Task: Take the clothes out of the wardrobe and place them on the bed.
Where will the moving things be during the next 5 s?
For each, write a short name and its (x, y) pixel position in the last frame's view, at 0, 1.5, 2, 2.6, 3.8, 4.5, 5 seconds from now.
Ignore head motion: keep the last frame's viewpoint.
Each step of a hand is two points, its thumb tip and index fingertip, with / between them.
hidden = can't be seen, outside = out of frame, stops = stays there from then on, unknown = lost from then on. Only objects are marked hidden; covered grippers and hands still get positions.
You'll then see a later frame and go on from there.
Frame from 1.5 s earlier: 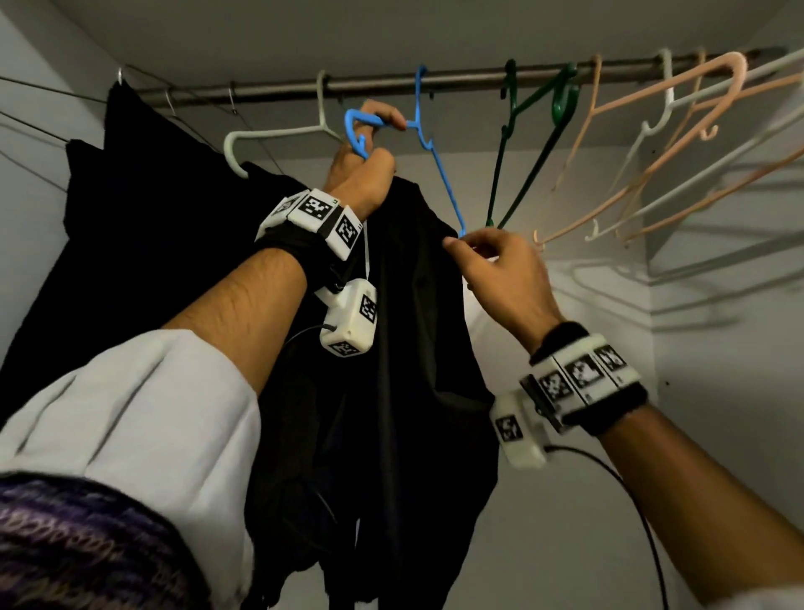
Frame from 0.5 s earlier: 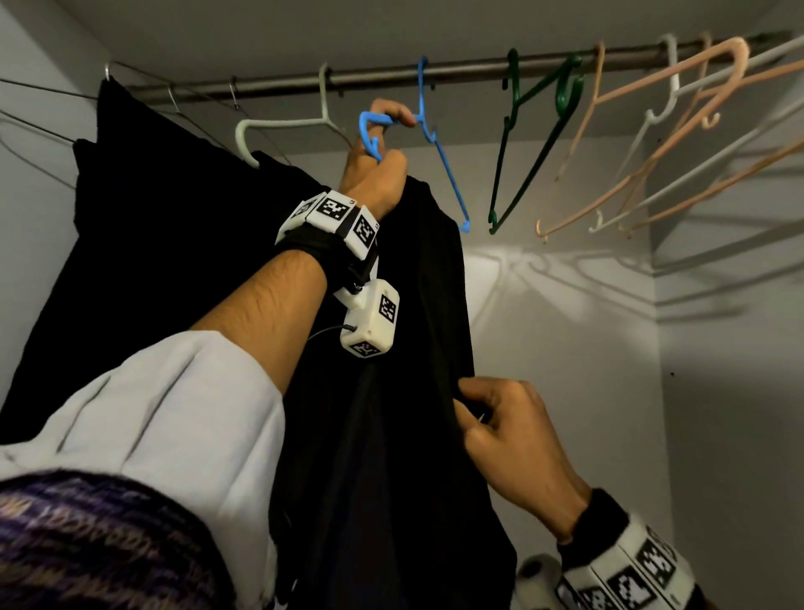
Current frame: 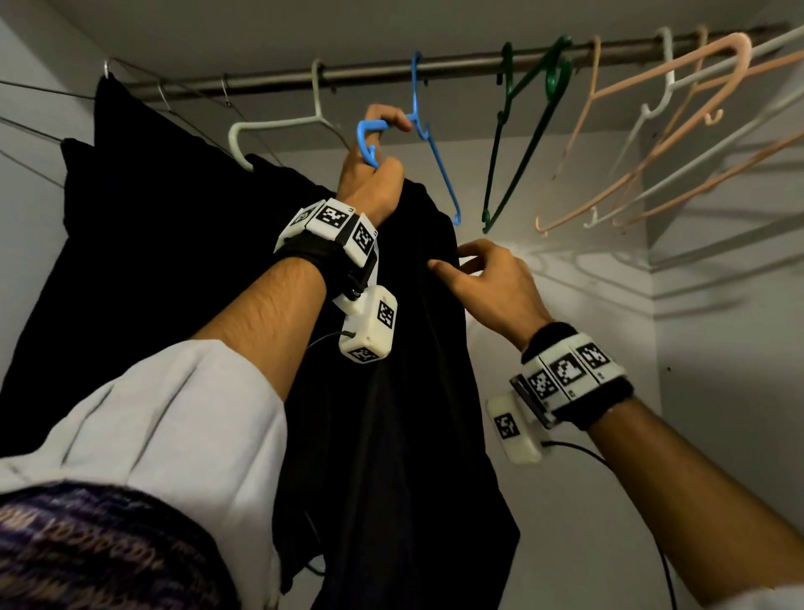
black trousers: (415, 421) (437, 425) (447, 406) (428, 405) (439, 417) (466, 421) (464, 404)
left hand: (386, 179)/(405, 133) (392, 183)/(410, 134) (394, 182)/(407, 135) (401, 166)/(407, 136) (405, 165)/(411, 137) (412, 148)/(416, 129) (406, 147)/(414, 125)
right hand: (432, 255)/(453, 249) (463, 309)/(470, 330) (447, 197)/(422, 225) (439, 325)/(432, 314) (460, 348)/(456, 354) (454, 314)/(462, 311) (432, 260)/(427, 273)

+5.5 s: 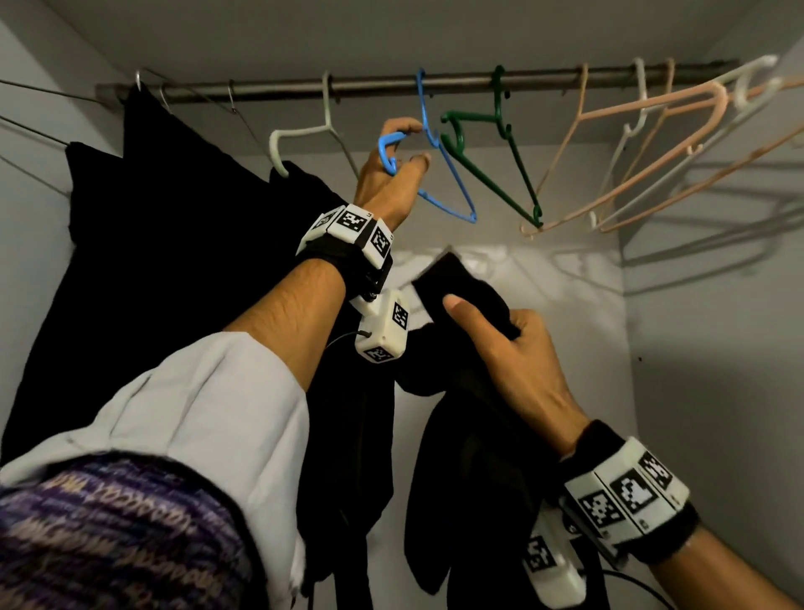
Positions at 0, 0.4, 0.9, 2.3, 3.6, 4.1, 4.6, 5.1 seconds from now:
black trousers: (471, 447) (455, 452) (436, 441) (401, 439) (435, 445) (446, 445) (434, 464) (423, 454)
black zip-pocket trousers: (349, 415) (349, 415) (349, 415) (304, 382) (328, 384) stops
blue plastic hanger: (427, 151) (393, 156) (421, 165) stops
white plastic hanger: (314, 132) (314, 132) (321, 152) (334, 154) (331, 151) (331, 144) (331, 148) (334, 151)
left hand: (420, 159)/(423, 131) (395, 159)/(377, 155) (289, 174)/(243, 138) (278, 159)/(309, 153) (280, 168)/(311, 153) (278, 177)/(309, 157) (280, 174)/(309, 155) (285, 174)/(312, 155)
right hand: (451, 302)/(469, 358) (447, 260)/(471, 325) (418, 280)/(427, 265) (369, 309)/(386, 341) (404, 278)/(407, 298) (381, 237)/(383, 250) (388, 273)/(400, 294) (384, 294)/(411, 318)

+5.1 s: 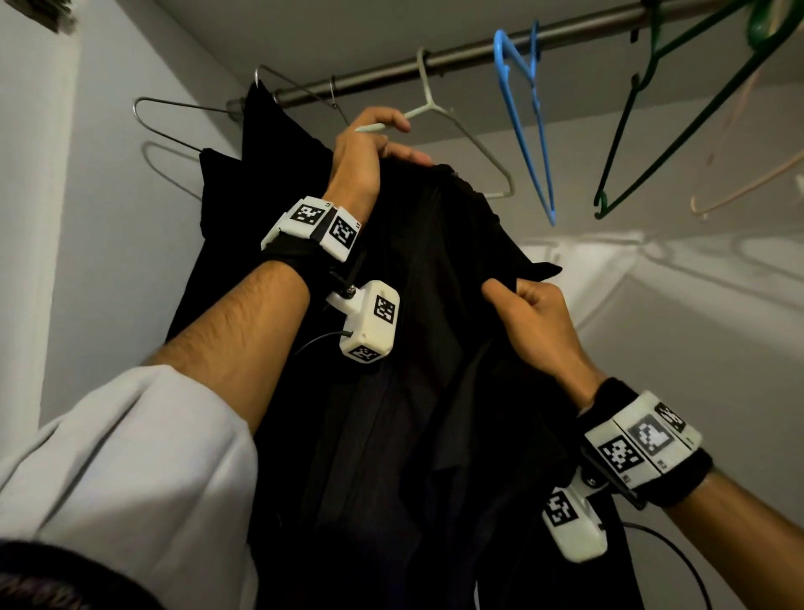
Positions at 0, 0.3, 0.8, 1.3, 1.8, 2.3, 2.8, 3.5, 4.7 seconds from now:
black trousers: (528, 484) (526, 493) (557, 478) (524, 505) (510, 497) (555, 522) (575, 475) (538, 469) (527, 501)
black zip-pocket trousers: (415, 390) (418, 391) (414, 386) (409, 396) (424, 393) (436, 390) (429, 384) (411, 383) (417, 392)
right hand: (484, 286)/(516, 315) (480, 302)/(497, 340) (500, 188)/(453, 241) (445, 263)/(448, 261) (478, 341)/(481, 343) (526, 389)/(533, 402) (567, 269)/(556, 269) (443, 217)/(448, 232) (424, 235)/(428, 253)

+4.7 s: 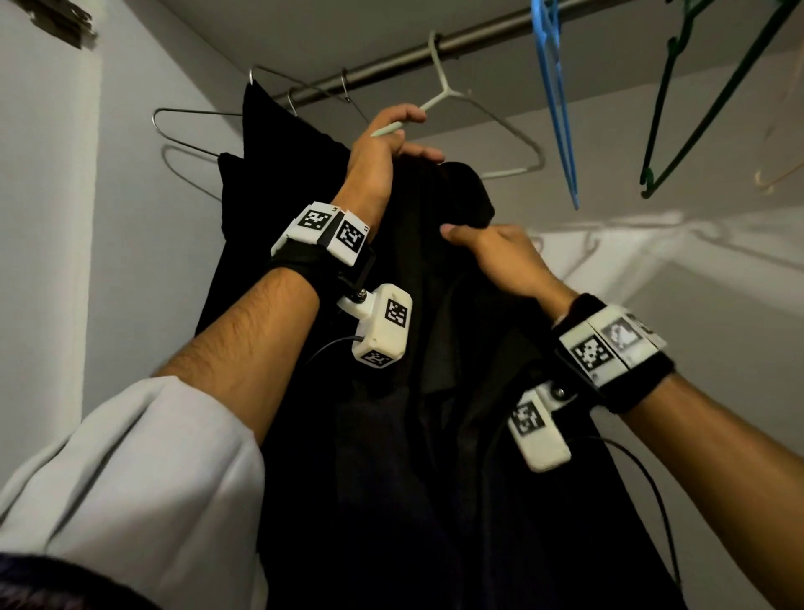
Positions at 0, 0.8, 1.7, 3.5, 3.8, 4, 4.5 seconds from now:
black zip-pocket trousers: (440, 390) (539, 483) outside hidden hidden hidden hidden
white plastic hanger: (456, 122) (440, 130) hidden hidden hidden hidden hidden
left hand: (390, 144)/(421, 125) (420, 147)/(406, 124) outside unknown
right hand: (442, 229)/(447, 248) (504, 338)/(526, 371) (592, 428)/(631, 467) unknown

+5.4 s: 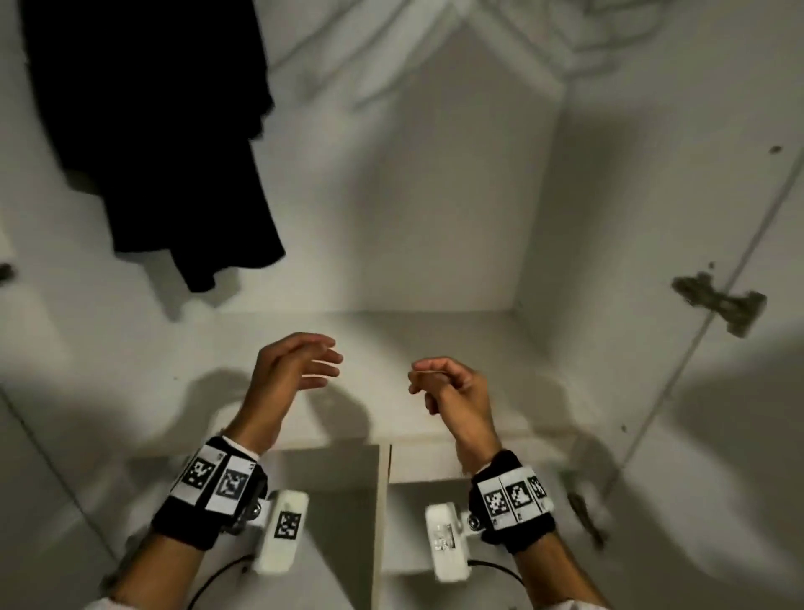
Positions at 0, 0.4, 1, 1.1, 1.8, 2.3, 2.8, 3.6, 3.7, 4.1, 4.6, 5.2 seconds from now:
dark navy garment: (182, 113) (182, 113) (182, 113) (162, 54) (167, 67) (171, 67) (146, 38) (137, 50) (138, 54) (138, 70) (142, 84) (168, 53)
left hand: (323, 347)/(333, 348) (178, 107)/(197, 109) outside outside outside outside outside outside outside outside outside outside
right hand: (421, 383)/(415, 376) (312, 180)/(303, 174) outside outside outside outside outside (234, 6)/(241, 29) (240, 26)/(254, 51) (244, 76)/(263, 102) (254, 121)/(267, 146) outside

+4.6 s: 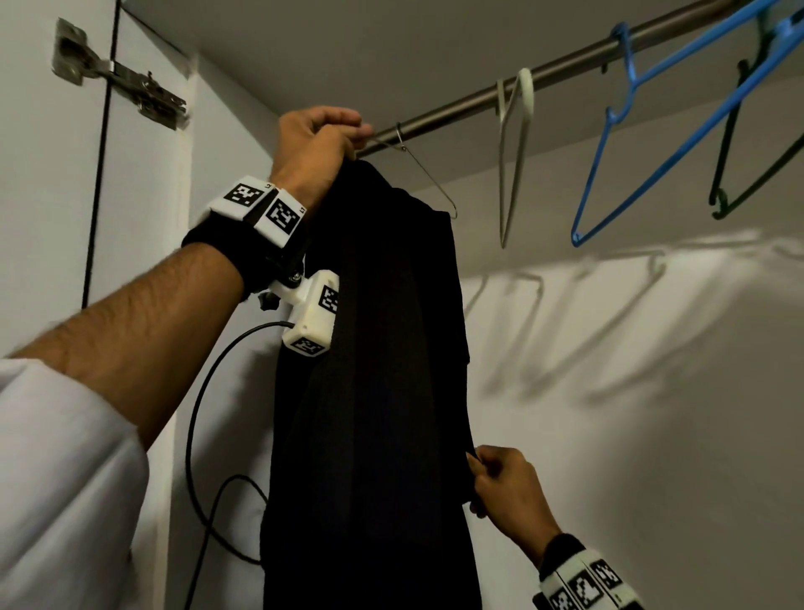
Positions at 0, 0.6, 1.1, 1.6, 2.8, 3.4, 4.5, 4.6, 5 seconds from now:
dark navy garment: (371, 402) (377, 404) (394, 404) (408, 397) (418, 404) (420, 408) (404, 410) (395, 399) (424, 395)
left hand: (343, 161)/(361, 132) (358, 157)/(375, 139) (344, 152)/(357, 138) (342, 171)/(357, 157) (357, 190)/(368, 175) (352, 189)/(363, 178) (356, 192)/(368, 176) (352, 195)/(364, 177) (327, 180)/(341, 156)
right hand: (463, 455)/(478, 487) (329, 230)/(383, 198) (455, 349)/(433, 334) (472, 477)/(454, 482) (429, 328)/(422, 338) (434, 389)/(442, 414) (368, 234)/(374, 199) (388, 218)/(388, 208) (426, 241)/(426, 241)

